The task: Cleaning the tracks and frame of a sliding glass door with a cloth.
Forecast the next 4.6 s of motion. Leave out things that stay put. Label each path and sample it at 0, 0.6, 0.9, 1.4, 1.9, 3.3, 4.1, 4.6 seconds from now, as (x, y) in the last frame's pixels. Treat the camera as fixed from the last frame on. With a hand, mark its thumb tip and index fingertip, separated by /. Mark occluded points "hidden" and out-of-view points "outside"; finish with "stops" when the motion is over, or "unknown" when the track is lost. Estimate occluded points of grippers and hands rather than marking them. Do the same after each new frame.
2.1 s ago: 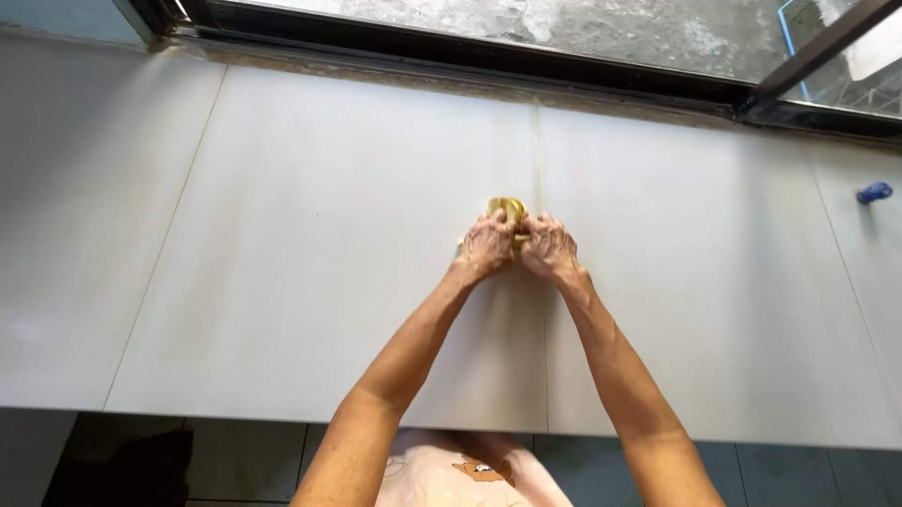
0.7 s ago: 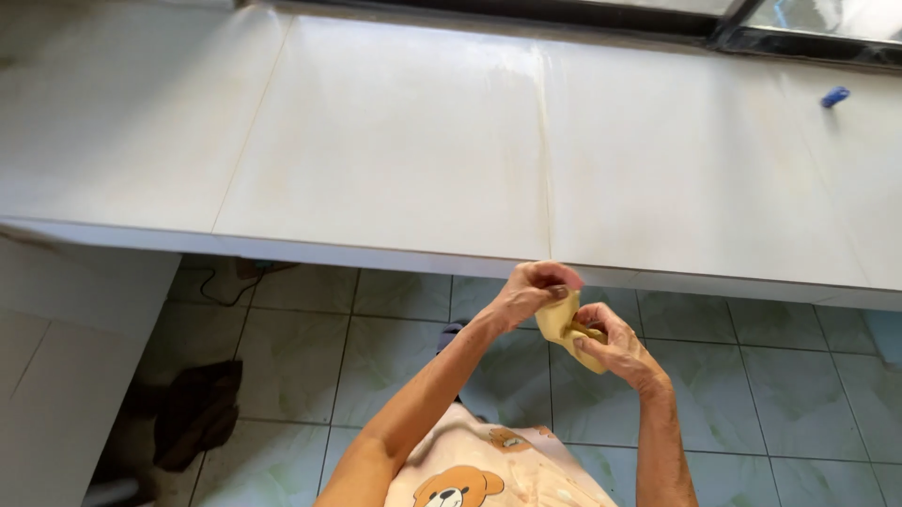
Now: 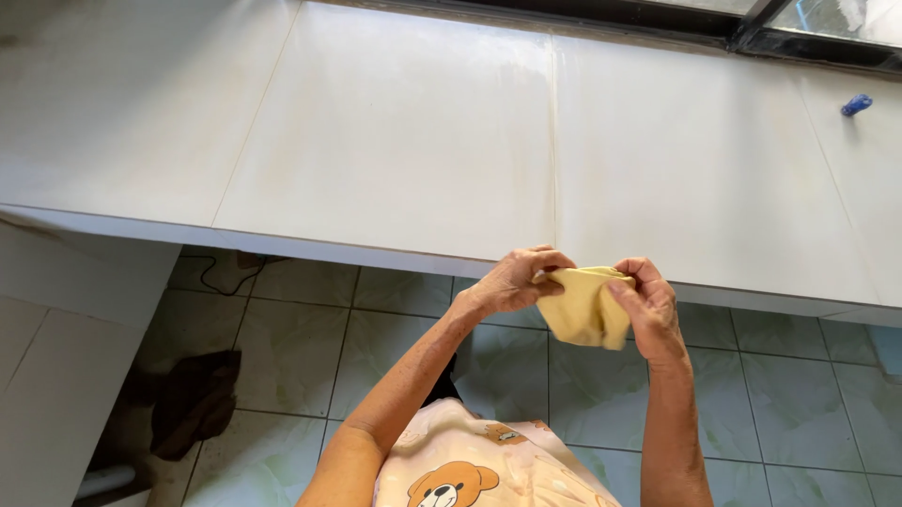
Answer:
yellow cleaning cloth: (586, 303) (620, 285) (649, 300) (581, 173) (531, 58) (488, 48) outside (479, 39)
left hand: (561, 292)/(573, 272) (595, 270)/(594, 257) (559, 316)/(557, 306) (484, 130)/(491, 131) (513, 48)/(521, 47) (474, 41)/(481, 34) (470, 4)/outside (459, 62)/(477, 49)
right hand: (610, 281)/(612, 273) (679, 264)/(678, 260) (733, 227)/(725, 219) (649, 173)/(646, 150) (566, 43)/(564, 49) (508, 42)/(505, 35) (505, 5)/outside (500, 56)/(485, 46)

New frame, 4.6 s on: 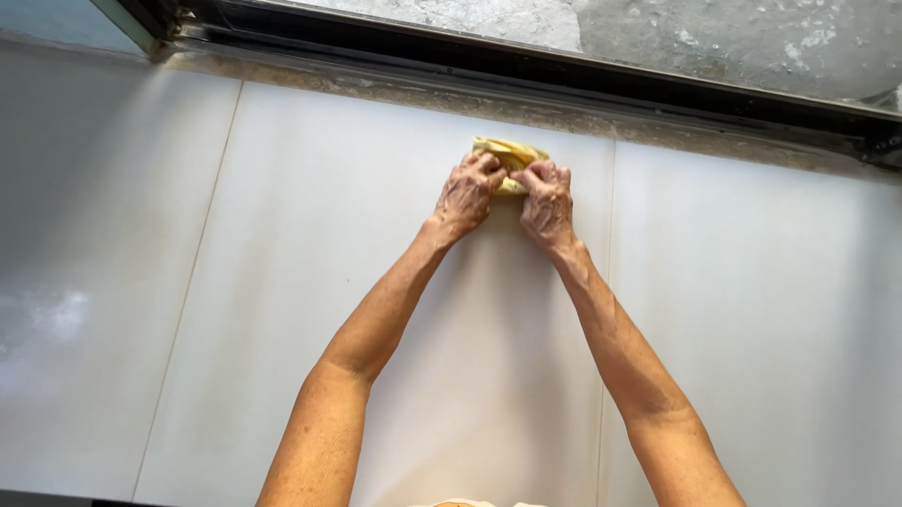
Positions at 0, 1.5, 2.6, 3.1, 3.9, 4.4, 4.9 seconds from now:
yellow cleaning cloth: (509, 162) outside (584, 244) (576, 165) (583, 144) (567, 233) (582, 353)
left hand: (482, 187)/(504, 171) outside (548, 233)/(577, 221) (543, 177)/(566, 155) (548, 173)/(573, 146) (538, 263)/(560, 239) (548, 385)/(573, 359)
right hand: (537, 190)/(517, 175) outside (607, 248)/(599, 237) (603, 179)/(584, 157) (604, 180)/(576, 155) (596, 267)/(570, 242) (612, 396)/(582, 365)

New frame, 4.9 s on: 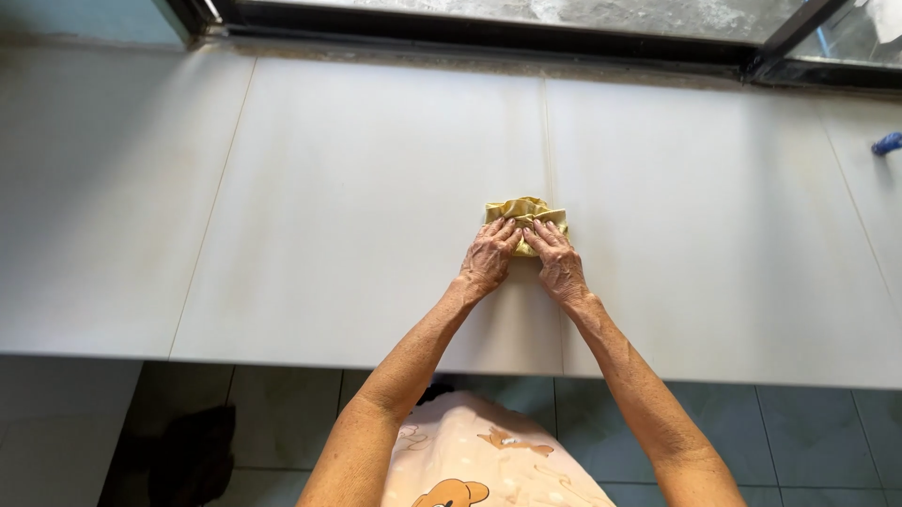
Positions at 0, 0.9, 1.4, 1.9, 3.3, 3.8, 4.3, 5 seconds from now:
yellow cleaning cloth: (524, 221) (524, 446) (533, 255) (527, 176) (569, 404) (542, 252) (555, 65) (532, 110)
left hand: (501, 254)/(519, 227) (499, 425)/(521, 408) (505, 255)/(528, 237) (497, 198)/(519, 179) (533, 388)/(555, 368) (514, 239)/(533, 231) (530, 71)/(545, 50) (514, 126)/(532, 108)
right hand: (551, 254)/(525, 230) (563, 428)/(534, 411) (568, 257)/(536, 242) (550, 187)/(529, 175) (601, 392)/(575, 376) (575, 239)/(553, 227) (577, 67)/(562, 56) (551, 116)/(536, 108)

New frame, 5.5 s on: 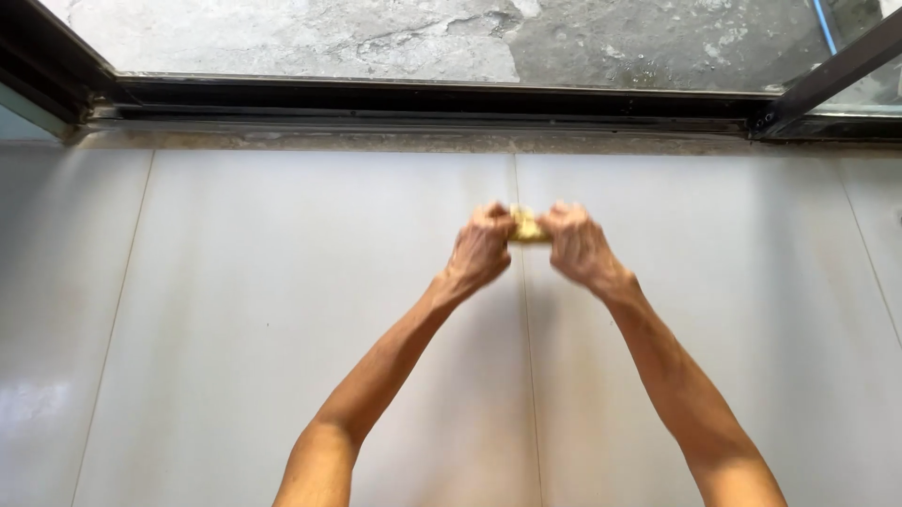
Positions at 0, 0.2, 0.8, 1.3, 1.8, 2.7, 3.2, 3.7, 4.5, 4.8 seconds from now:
yellow cleaning cloth: (527, 227) (526, 140) (524, 197) (511, 172) (513, 182) (548, 392) outside outside (575, 443) outside
left hand: (497, 237)/(515, 228) (503, 155)/(522, 137) (503, 229)/(520, 198) (488, 196)/(513, 171) (493, 204)/(509, 186) (524, 418)/(547, 397) outside outside (559, 456)/(573, 443) outside
right hand: (557, 224)/(542, 222) (553, 151)/(530, 133) (548, 203)/(528, 198) (545, 179)/(527, 175) (542, 199)/(518, 184) (583, 409)/(554, 392) outside outside (604, 479)/(579, 451) outside

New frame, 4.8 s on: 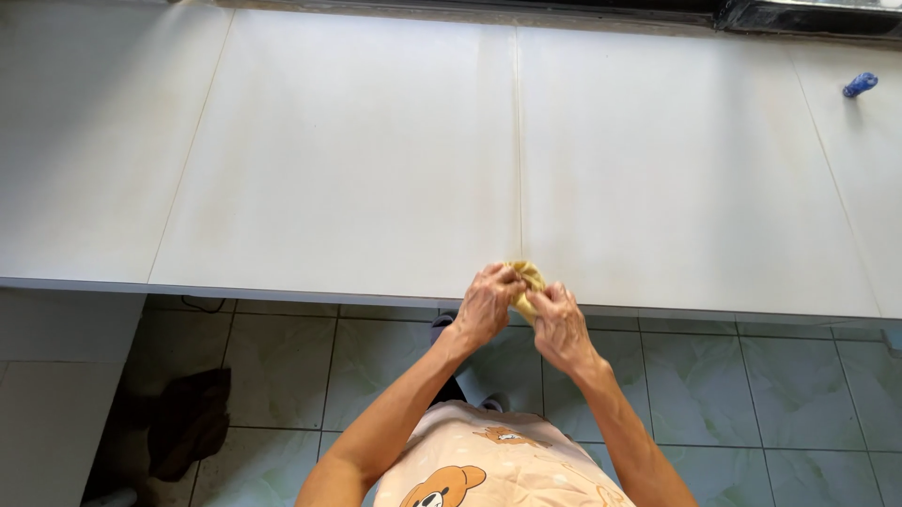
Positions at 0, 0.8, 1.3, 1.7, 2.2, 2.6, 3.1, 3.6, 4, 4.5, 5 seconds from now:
yellow cleaning cloth: (526, 289) (500, 237) (514, 147) (563, 25) (516, 17) (510, 128) (496, 20) (501, 80) (506, 64) (513, 26) (505, 26)
left hand: (506, 299)/(523, 287) (494, 197)/(508, 187) (521, 119)/(529, 94) (519, 33)/outside (505, 44)/(522, 24) (500, 142)/(505, 135) (479, 38)/(492, 14) (491, 94)/(503, 78) (490, 84)/(501, 69) (505, 41)/(504, 24) (504, 48)/(501, 23)
right hand: (544, 316)/(528, 296) (505, 216)/(511, 197) (529, 123)/(536, 112) (568, 6)/outside (538, 37)/(520, 28) (522, 134)/(502, 131) (490, 38)/(487, 21) (511, 92)/(502, 81) (503, 85)/(496, 70) (512, 31)/(511, 26) (507, 39)/(504, 26)

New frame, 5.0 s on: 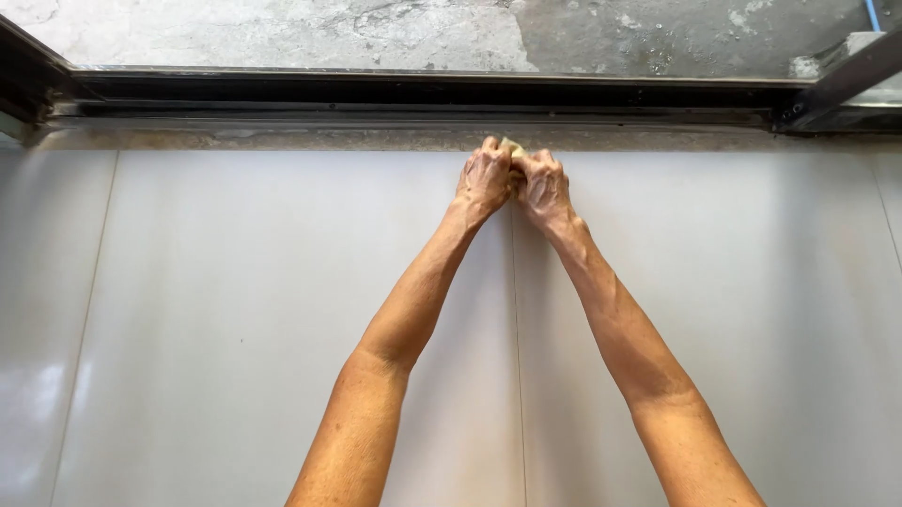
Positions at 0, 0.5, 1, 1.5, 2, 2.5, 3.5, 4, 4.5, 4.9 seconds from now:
yellow cleaning cloth: (513, 156) (520, 314) (527, 202) (527, 275) (548, 422) outside (610, 433) (603, 351) outside outside
left hand: (513, 182)/(508, 153) (500, 341)/(508, 325) (510, 215)/(518, 195) (513, 291)/(523, 268) (531, 437)/(542, 411) outside (589, 438)/(597, 425) (579, 349)/(586, 334) outside outside
right hand: (517, 173)/(512, 156) (523, 342)/(516, 331) (539, 209)/(526, 199) (538, 292)/(526, 280) (566, 447)/(547, 431) outside (624, 454)/(616, 449) (622, 364)/(609, 350) outside outside

